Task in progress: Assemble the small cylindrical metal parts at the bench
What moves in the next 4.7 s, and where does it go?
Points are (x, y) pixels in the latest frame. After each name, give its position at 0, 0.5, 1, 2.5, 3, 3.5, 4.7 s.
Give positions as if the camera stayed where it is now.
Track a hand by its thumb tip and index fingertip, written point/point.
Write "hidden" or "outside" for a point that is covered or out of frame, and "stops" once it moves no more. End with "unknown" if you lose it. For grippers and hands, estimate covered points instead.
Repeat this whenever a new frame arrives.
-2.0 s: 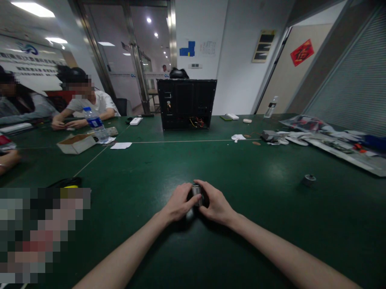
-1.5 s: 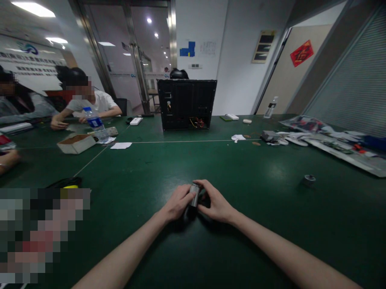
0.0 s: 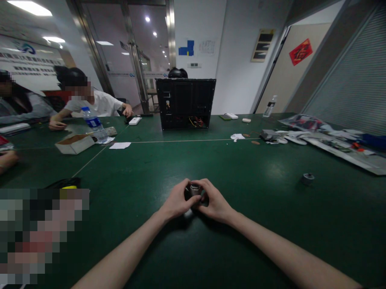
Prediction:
larger metal cylinder: (195, 193) (195, 193) (195, 195) (209, 177) hidden hidden (350, 203)
left hand: (198, 196)/(196, 190) (198, 195)/(197, 190) (198, 201)/(195, 195) (191, 186)/(192, 184) (192, 188)/(192, 187) (189, 185)/(191, 189) (191, 182)/(193, 191)
right hand: (198, 205)/(192, 184) (198, 207)/(191, 184) (198, 192)/(195, 193) (208, 183)/(209, 176) unknown

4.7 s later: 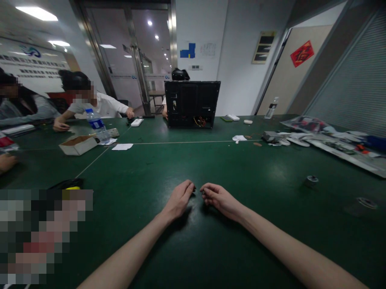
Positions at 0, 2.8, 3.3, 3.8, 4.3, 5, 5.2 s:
smaller metal cylinder: (311, 181) (311, 181) (311, 181) (298, 177) (200, 194) (196, 203) (196, 203)

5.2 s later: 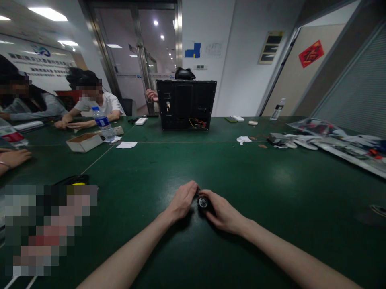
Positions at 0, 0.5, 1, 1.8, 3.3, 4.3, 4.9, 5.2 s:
smaller metal cylinder: (203, 203) (204, 197) (207, 196) (204, 198) stops
left hand: (196, 184)/(200, 195) (197, 184)/(201, 195) (199, 186)/(200, 195) (201, 189)/(198, 200) (202, 189)/(199, 201) (206, 200)/(200, 204) (205, 197)/(201, 201) (203, 195)/(201, 205)
right hand: (208, 212)/(198, 195) (204, 205)/(201, 190) (210, 191)/(203, 191) (204, 209)/(202, 190) (202, 212)/(201, 191) (205, 211)/(201, 191) (203, 211)/(203, 192) (201, 209)/(202, 194)

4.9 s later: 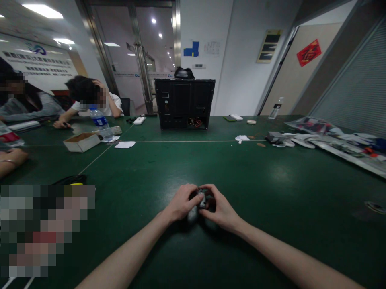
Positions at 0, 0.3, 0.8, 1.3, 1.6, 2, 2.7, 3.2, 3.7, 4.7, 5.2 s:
smaller metal cylinder: (201, 200) (201, 199) (199, 198) (201, 198) (202, 199) (202, 198) (201, 195) (202, 196) (200, 195) (208, 193) (284, 165)
left hand: (203, 196)/(199, 200) (201, 194)/(199, 204) (200, 191)/(200, 203) (204, 199)/(200, 194) (202, 199)/(203, 194) (203, 199)/(203, 194) (201, 199)/(200, 195) (202, 200)/(201, 195) (200, 198)/(200, 193) stops
right hand: (201, 210)/(201, 191) (199, 208)/(200, 193) (198, 208)/(200, 191) (207, 207)/(200, 190) (207, 208)/(200, 191) (207, 207)/(201, 191) (207, 203)/(201, 192) (209, 191)/(207, 190) (211, 198)/(207, 192) (206, 198)/(203, 190) (276, 167)/(280, 164)

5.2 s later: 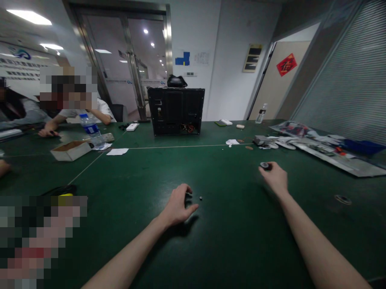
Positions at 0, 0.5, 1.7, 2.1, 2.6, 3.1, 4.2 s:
smaller metal cylinder: (265, 167) (299, 180) (292, 181) (292, 181) (292, 181) (292, 181) hidden
left hand: (197, 206)/(193, 194) (197, 206)/(194, 197) (187, 190)/(194, 197) (187, 189)/(194, 196) (188, 189)/(193, 197) stops
right hand: (260, 169)/(264, 166) (292, 176)/(303, 172) (199, 197)/(197, 196) (200, 193)/(198, 194) (200, 193)/(198, 193) (200, 199)/(198, 195) unknown

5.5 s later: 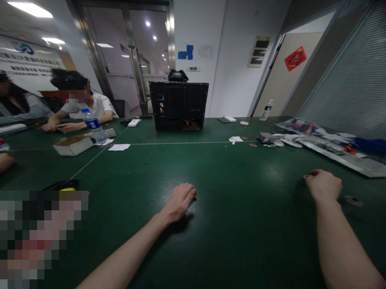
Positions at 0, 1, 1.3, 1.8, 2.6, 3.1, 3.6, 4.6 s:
larger metal cylinder: (351, 204) (279, 186) (265, 183) (191, 217) (190, 216) (188, 216) (194, 209) (192, 203)
left hand: (194, 190)/(196, 198) (194, 191)/(195, 200) (194, 191)/(196, 199) (185, 184)/(193, 195) (184, 183)/(191, 198) (196, 225)/(191, 211) (197, 216)/(193, 207) (193, 196)/(191, 205)

